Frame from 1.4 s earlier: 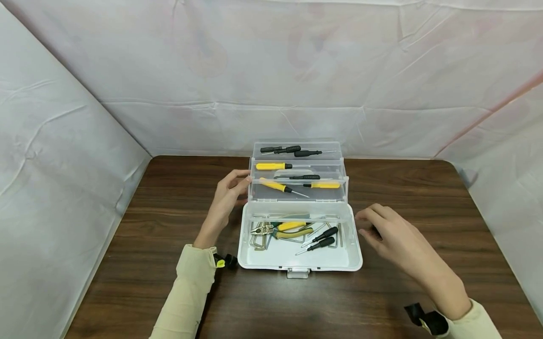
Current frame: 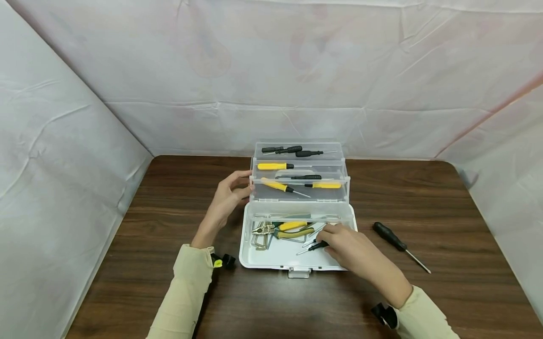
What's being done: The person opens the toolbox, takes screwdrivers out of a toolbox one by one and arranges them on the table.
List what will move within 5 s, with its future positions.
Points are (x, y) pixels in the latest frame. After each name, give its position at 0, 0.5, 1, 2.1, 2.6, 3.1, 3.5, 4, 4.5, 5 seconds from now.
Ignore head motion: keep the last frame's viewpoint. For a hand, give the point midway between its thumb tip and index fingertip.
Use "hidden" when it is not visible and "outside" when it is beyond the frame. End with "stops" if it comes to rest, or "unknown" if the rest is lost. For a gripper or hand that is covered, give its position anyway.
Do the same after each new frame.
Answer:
small black screwdriver: (318, 246) (316, 245) (316, 247) (316, 247) (316, 246) (322, 245) (329, 241) (336, 238) (350, 234) (364, 234)
right hand: (323, 250) (321, 249) (321, 251) (321, 249) (323, 247) (328, 246) (335, 241) (344, 240) (357, 236) (368, 237)

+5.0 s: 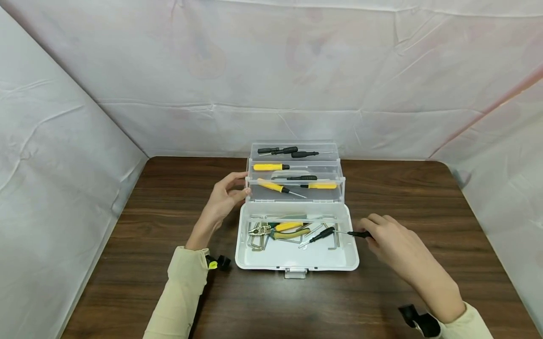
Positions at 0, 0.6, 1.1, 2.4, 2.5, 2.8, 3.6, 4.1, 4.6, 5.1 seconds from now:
small black screwdriver: (359, 234) (371, 233) (379, 236) (376, 250) stops
right hand: (364, 236) (377, 238) (386, 243) (381, 257) (380, 257) (380, 256) (377, 239) (370, 216) (358, 195) (340, 179)

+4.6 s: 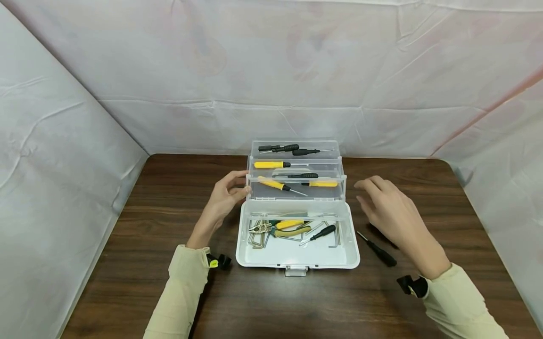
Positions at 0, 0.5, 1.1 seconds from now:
right hand: (359, 193) (341, 177) (324, 167)

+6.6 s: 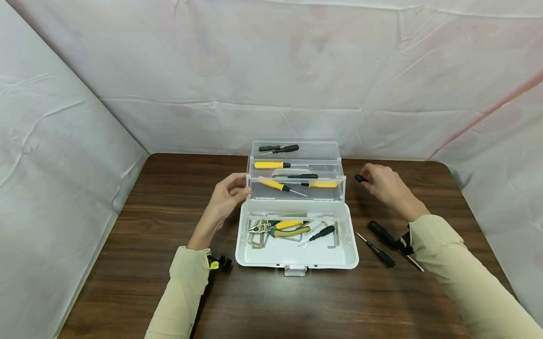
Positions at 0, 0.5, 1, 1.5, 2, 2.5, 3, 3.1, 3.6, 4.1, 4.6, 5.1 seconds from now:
small black screwdriver: (362, 180) (364, 193) stops
right hand: (362, 180) (366, 193) (366, 195) (367, 195) (365, 191) (364, 192) (363, 196) (363, 197) (360, 203) (353, 215) (339, 227) (332, 237)

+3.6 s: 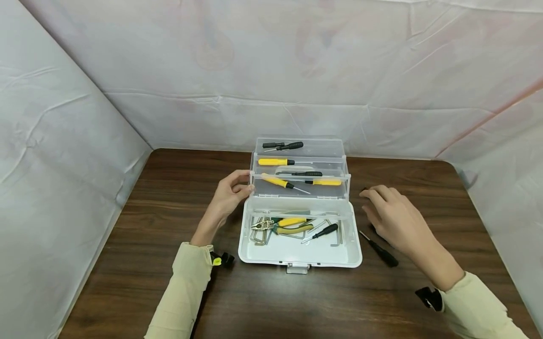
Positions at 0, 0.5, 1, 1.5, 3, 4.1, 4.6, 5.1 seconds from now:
small black screwdriver: (322, 233) (322, 233) (322, 233) (322, 233) (316, 237) (321, 245) stops
right hand: (365, 202) (358, 215) (343, 226) (335, 236) (324, 238) (325, 242) stops

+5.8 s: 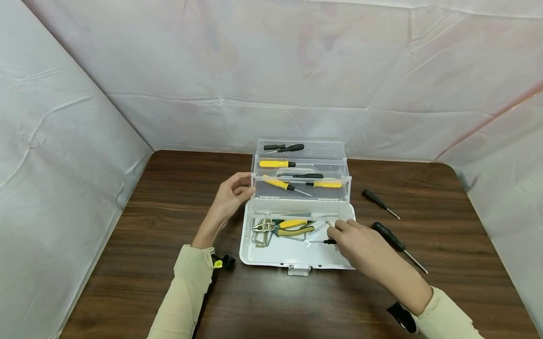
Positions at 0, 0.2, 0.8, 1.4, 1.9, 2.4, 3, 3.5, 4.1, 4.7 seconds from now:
small black screwdriver: (330, 242) (333, 240) (365, 234) (387, 233) (389, 240) (384, 245) (383, 244) (386, 249) stops
right hand: (335, 245) (338, 243) (363, 237) (388, 238) (391, 247) (389, 253) (388, 254) (386, 242) (379, 216) (364, 195)

